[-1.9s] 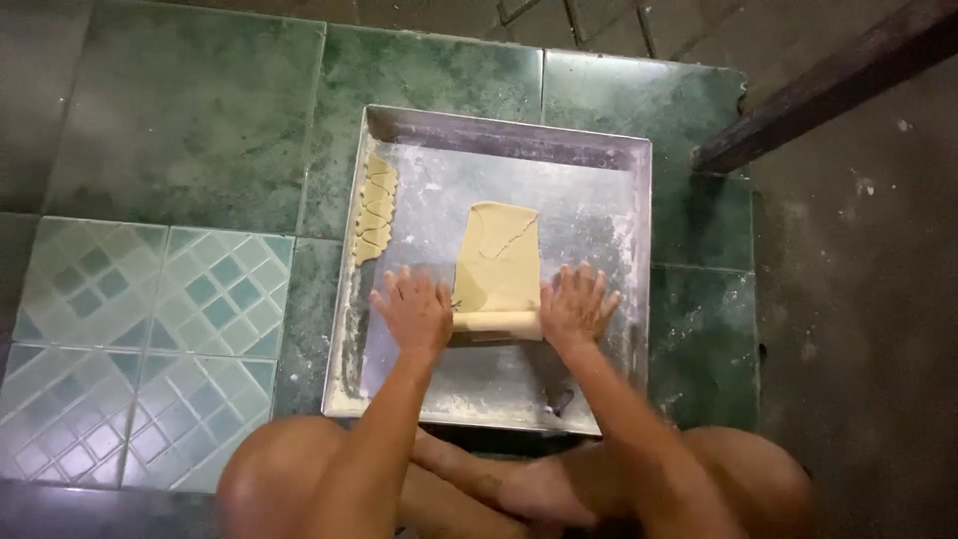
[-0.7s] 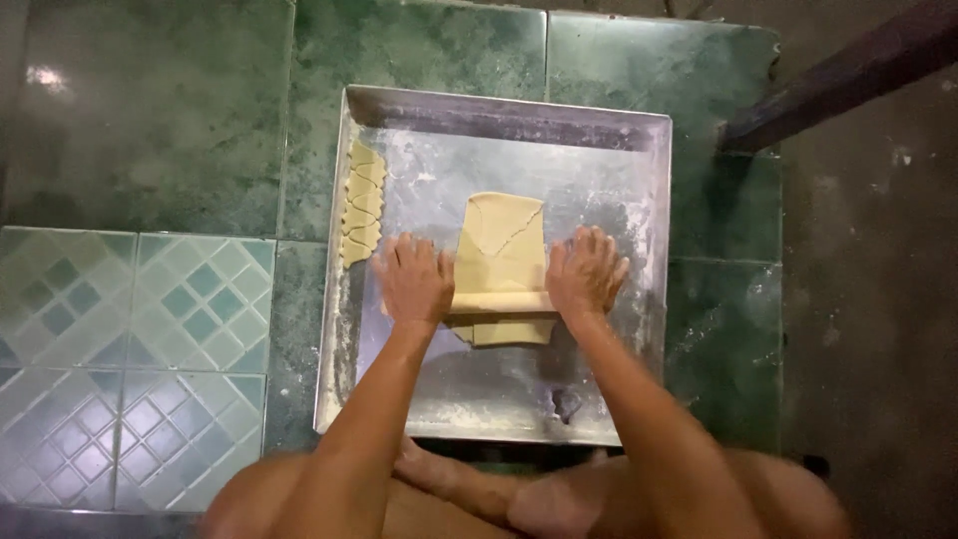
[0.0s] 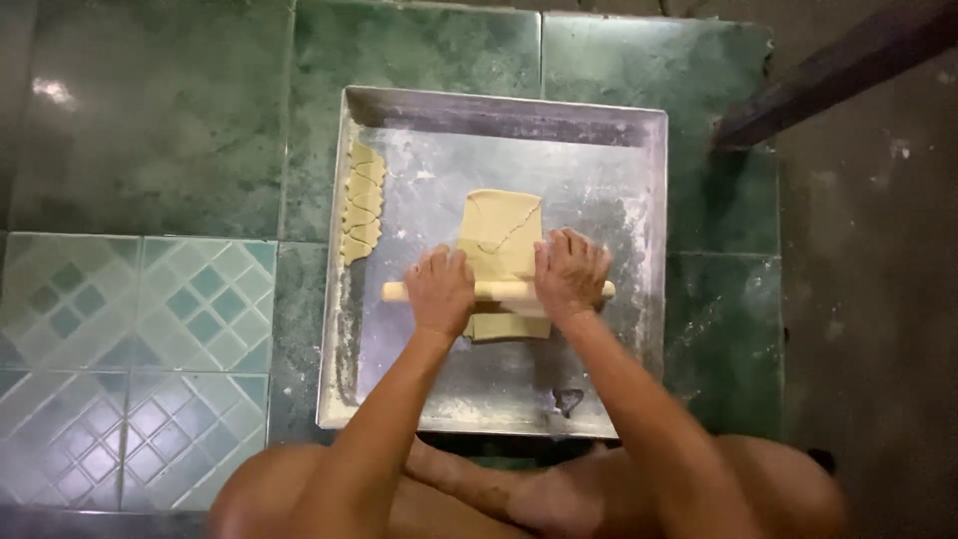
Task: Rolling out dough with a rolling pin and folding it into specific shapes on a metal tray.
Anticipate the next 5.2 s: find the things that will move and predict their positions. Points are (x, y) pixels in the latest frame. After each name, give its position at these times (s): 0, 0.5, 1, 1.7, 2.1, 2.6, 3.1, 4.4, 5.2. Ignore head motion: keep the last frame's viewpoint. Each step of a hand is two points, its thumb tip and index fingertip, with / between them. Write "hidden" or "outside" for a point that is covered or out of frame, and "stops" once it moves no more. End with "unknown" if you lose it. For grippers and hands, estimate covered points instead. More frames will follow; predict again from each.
wooden rolling pin: (498, 290) (496, 272) (499, 260) (504, 296) (530, 338) (523, 307) (526, 309) (538, 269) (546, 316)
left hand: (468, 265)/(460, 260) (463, 241)/(457, 218) (472, 203)/(463, 188) (469, 259)/(457, 249) (486, 304)/(472, 287) (485, 263)/(473, 234) (486, 269)/(465, 247) (493, 190)/(488, 179) (467, 318)/(456, 283)
right hand: (535, 244)/(551, 235) (529, 225)/(552, 207) (540, 194)/(551, 184) (540, 309)/(555, 289) (560, 358)/(575, 337) (560, 290)/(586, 260) (574, 286)/(589, 272) (592, 196)/(603, 193) (564, 298)/(579, 287)

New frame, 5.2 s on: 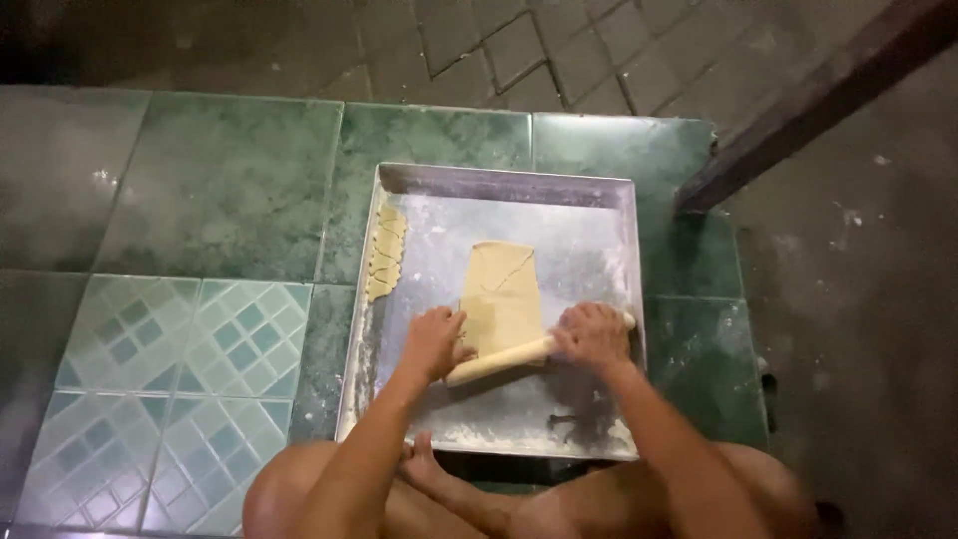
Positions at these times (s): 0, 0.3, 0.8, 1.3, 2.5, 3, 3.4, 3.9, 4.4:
wooden rolling pin: (540, 347) (539, 364) (531, 364) (529, 360) (532, 333) stops
left hand: (471, 352)/(462, 320) (472, 351)/(455, 339) (479, 344)/(463, 333) (474, 321)/(467, 300) (479, 303)/(463, 280) (481, 282)/(461, 265) (479, 282)/(459, 269) (496, 290)/(478, 269) (550, 427)/(536, 424)
right hand: (554, 330)/(568, 322) (552, 375)/(557, 354) (526, 368)/(555, 346) (536, 334)/(556, 321) (541, 303)/(557, 297) (550, 290)/(561, 289) (533, 318)/(541, 304) (529, 301)/(545, 283) (531, 319)/(543, 298)

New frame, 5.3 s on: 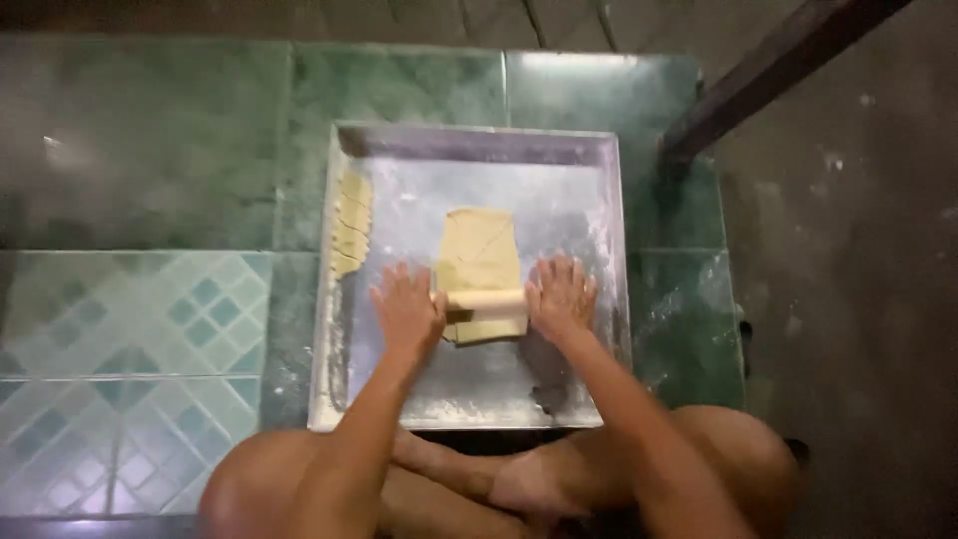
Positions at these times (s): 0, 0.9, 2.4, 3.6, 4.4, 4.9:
wooden rolling pin: (488, 299) (484, 284) (477, 328) (481, 317) (479, 310) (479, 306)
left hand: (440, 298)/(424, 272) (435, 258)/(420, 227) (436, 353)/(421, 332) (430, 291)/(407, 280) (433, 287)/(411, 277) (430, 264)/(411, 261)
right hand: (530, 286)/(542, 264) (525, 255)/(542, 227) (518, 322)/(527, 297) (523, 275)/(533, 248) (523, 269)/(536, 251) (520, 247)/(535, 239)

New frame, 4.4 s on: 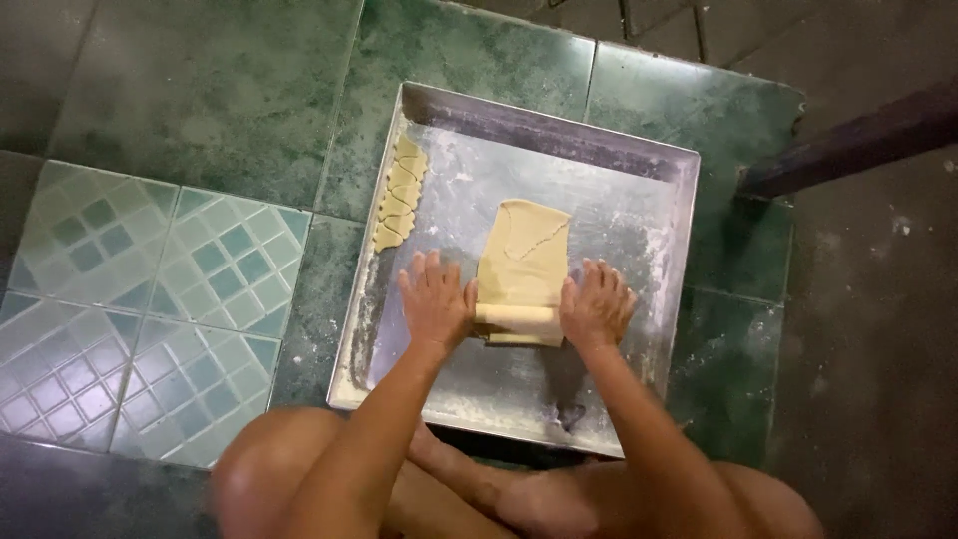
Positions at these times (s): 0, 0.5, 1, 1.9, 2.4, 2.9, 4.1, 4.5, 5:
wooden rolling pin: (516, 314) (516, 311) (519, 304) (517, 298) (518, 311) (519, 290) (516, 295) (520, 321) (523, 335)
left hand: (475, 282)/(454, 268) (475, 258)/(456, 251) (476, 265)/(459, 256) (478, 258)/(462, 246) (480, 285)/(464, 270) (485, 238)/(470, 216) (488, 263)/(471, 240) (475, 326)/(470, 299) (498, 320)/(480, 290)
right hand: (569, 281)/(586, 266) (570, 259)/(588, 253) (570, 269)/(587, 266) (567, 264)/(583, 262) (560, 291)/(576, 283) (569, 247)/(590, 235) (559, 269)/(579, 261) (556, 342)/(569, 323) (549, 341)/(579, 322)

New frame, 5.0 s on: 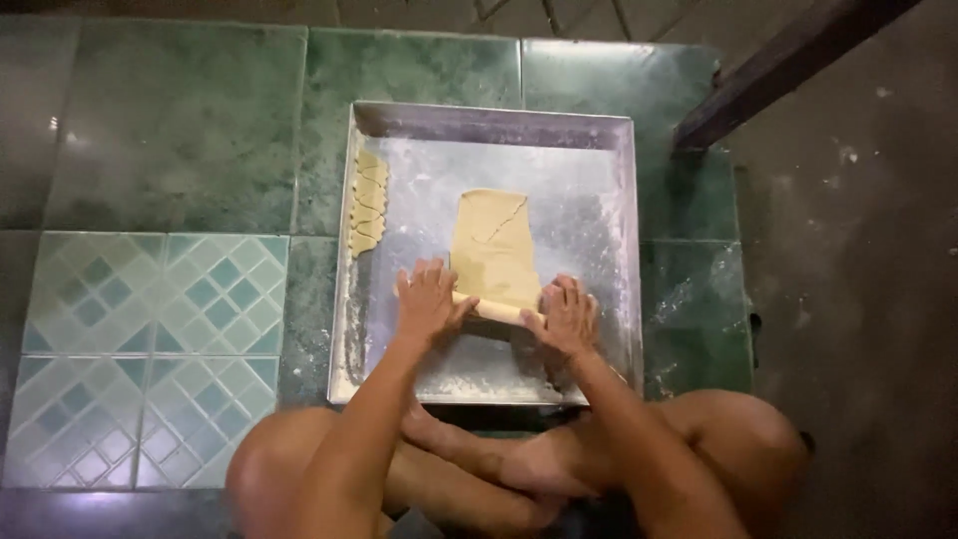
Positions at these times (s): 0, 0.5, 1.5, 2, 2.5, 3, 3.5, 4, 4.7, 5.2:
wooden rolling pin: (498, 311) (498, 301) (498, 298) (496, 298) (494, 295) (501, 291) (500, 283) (501, 280) (499, 285) (499, 274)
left hand: (473, 302)/(452, 277) (476, 277)/(454, 255) (472, 268)/(451, 245) (471, 275)/(448, 253) (471, 255)/(447, 236) (471, 284)/(445, 253) (468, 259)/(449, 233) (467, 259)/(446, 234) (468, 265)/(448, 243) (470, 252)/(443, 229)
right hand: (523, 312)/(547, 290) (530, 294)/(550, 272) (538, 270)/(555, 252) (533, 277)/(549, 266) (535, 258)/(549, 251) (540, 274)/(548, 259) (534, 250)/(552, 231) (531, 253)/(550, 236) (532, 257)/(547, 247) (529, 243)/(545, 231)

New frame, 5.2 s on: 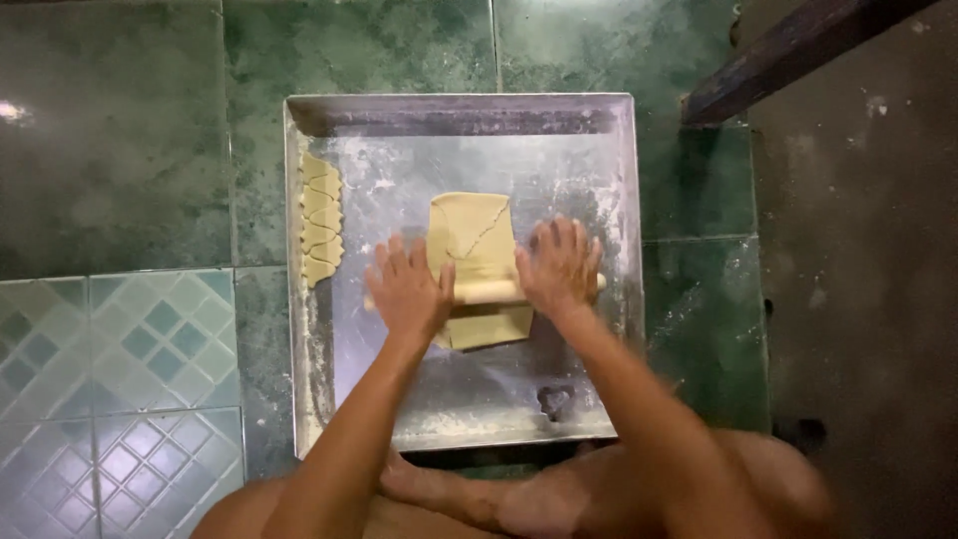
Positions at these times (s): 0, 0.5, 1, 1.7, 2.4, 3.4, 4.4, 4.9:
wooden rolling pin: (485, 292) (490, 285) (488, 316) (471, 340) (470, 314) (469, 332) (470, 338) (458, 311)
left hand: (450, 268)/(417, 241) (450, 244)/(417, 219) (463, 330)/(429, 305) (411, 341)/(402, 323) (417, 277)/(398, 260) (410, 313)/(383, 292) (416, 330)/(387, 311) (406, 272)/(379, 251)
right hand: (518, 253)/(536, 238) (522, 226)/(542, 222) (531, 296)/(545, 277) (495, 359)/(514, 340) (503, 301)/(519, 275) (496, 323)/(504, 292) (498, 332)/(507, 303) (492, 270)/(510, 237)

